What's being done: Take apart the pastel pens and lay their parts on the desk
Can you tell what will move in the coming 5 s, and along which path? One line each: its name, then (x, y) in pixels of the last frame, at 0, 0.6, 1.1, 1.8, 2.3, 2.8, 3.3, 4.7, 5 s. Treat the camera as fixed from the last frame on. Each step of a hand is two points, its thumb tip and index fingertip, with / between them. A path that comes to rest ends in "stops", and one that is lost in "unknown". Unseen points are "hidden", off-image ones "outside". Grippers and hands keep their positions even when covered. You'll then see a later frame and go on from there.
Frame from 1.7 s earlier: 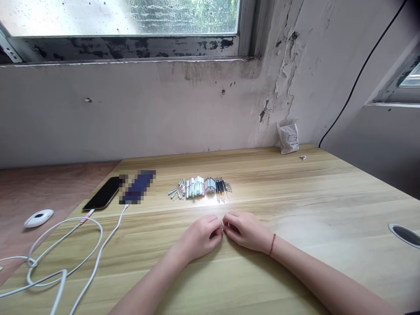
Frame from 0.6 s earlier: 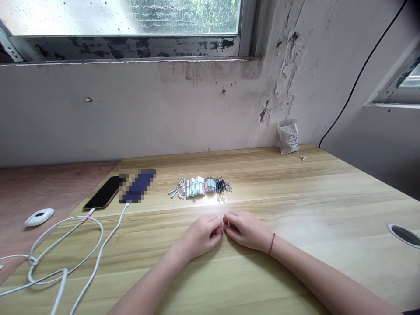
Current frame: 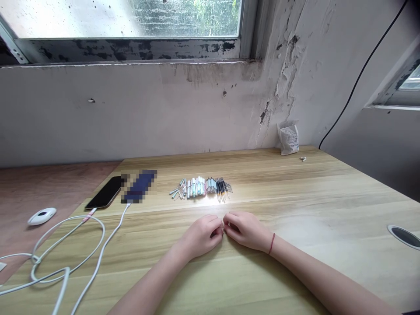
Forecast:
small grey-green pen plunger: (175, 195) (175, 195) hidden hidden (172, 197) (173, 197) (172, 199) (209, 212) (213, 213)
left hand: (218, 232)/(216, 238) (194, 206)/(193, 209) (176, 199)/(177, 198) (172, 201)/(176, 200) (170, 200)/(172, 200) (170, 200)/(172, 201) (169, 201)/(170, 202) (206, 214)/(211, 213) (209, 215)/(214, 214)
right hand: (228, 227)/(230, 230) (228, 226)/(228, 229) (201, 224)/(202, 228) (182, 225)/(184, 229) (186, 220)/(188, 224) (186, 211)/(186, 208) (182, 210)/(183, 205) (218, 215)/(214, 213) (221, 214)/(218, 212)

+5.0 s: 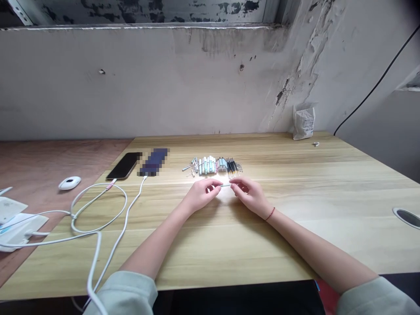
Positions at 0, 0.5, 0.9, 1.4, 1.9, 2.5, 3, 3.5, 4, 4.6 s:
left hand: (221, 188)/(225, 187) (221, 186)/(224, 185) (221, 186)/(224, 184) (224, 189)/(228, 187) (225, 189)/(227, 186) (221, 178)/(221, 174) (208, 158)/(202, 165) (203, 162)/(202, 168) (210, 165)/(203, 167) (205, 166)/(205, 168)

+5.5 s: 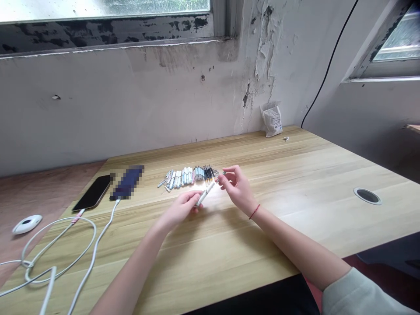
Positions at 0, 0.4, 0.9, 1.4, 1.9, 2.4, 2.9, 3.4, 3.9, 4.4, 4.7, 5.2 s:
white pen barrel: (205, 194) (210, 197) (210, 197) (208, 199) (192, 189) (193, 191) (190, 189) (203, 204) (210, 204) (209, 206) (196, 205) (197, 210)
black ink refill: hidden hidden hidden hidden hidden hidden (207, 173) (215, 175) (226, 177) (214, 187) (193, 186) (198, 189)
left hand: (201, 194)/(206, 193) (207, 198)/(212, 197) (209, 199)/(214, 196) (211, 200)/(215, 196) (194, 190)/(196, 187) (196, 192)/(198, 189) (191, 190)/(194, 188) (204, 203)/(211, 206) (212, 206)/(216, 206) (211, 208)/(216, 197) (194, 193)/(201, 198) (197, 195)/(204, 190)
right hand: (219, 178)/(222, 174) (219, 179)/(222, 174) (215, 184)/(210, 181) (210, 193)/(207, 183) (218, 185)/(214, 181) (210, 185)/(214, 188) (210, 183)/(213, 189) (205, 193)/(203, 203) (238, 163)/(234, 168) (214, 192)/(207, 184) (224, 181)/(218, 175) (222, 184)/(216, 182)

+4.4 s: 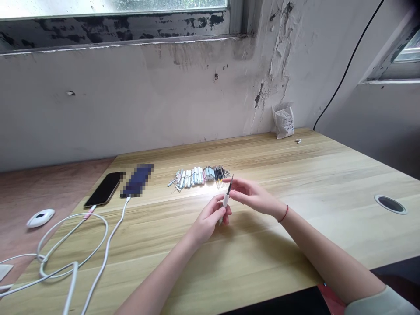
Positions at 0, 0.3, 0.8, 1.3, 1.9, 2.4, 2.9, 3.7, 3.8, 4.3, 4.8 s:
white pen barrel: (224, 207) (211, 205) (212, 210) hidden hidden hidden hidden hidden hidden hidden hidden
black ink refill: (230, 187) (207, 185) (213, 188) (211, 185) (220, 192) (221, 195) (211, 187) (193, 181) (193, 180) (212, 190) (223, 195)
left hand: (226, 208)/(231, 198) (209, 192)/(215, 198) (212, 195)/(218, 190) (210, 191)/(215, 195) (217, 199)/(220, 204) (218, 201)/(223, 203) (209, 194)/(215, 198) (192, 185)/(200, 190) (191, 185)/(199, 190) (208, 195)/(213, 202) (218, 201)/(221, 209)
right hand: (231, 192)/(222, 184) (236, 181)/(230, 175) (234, 184)/(227, 181) (237, 185)/(231, 187) (240, 192)/(238, 194) (230, 190)/(227, 188) (226, 193)/(221, 182) (206, 182)/(204, 171) (206, 182)/(204, 171) (233, 176)/(237, 170) (241, 182)/(245, 179)

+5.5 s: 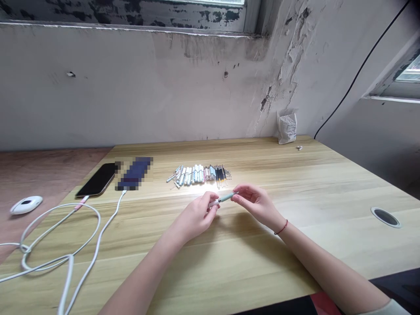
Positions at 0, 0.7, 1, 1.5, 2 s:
right hand: (236, 198)/(235, 193) (236, 203)/(237, 207) (236, 204)/(237, 208) (237, 204)/(238, 211) (235, 207)/(235, 205)

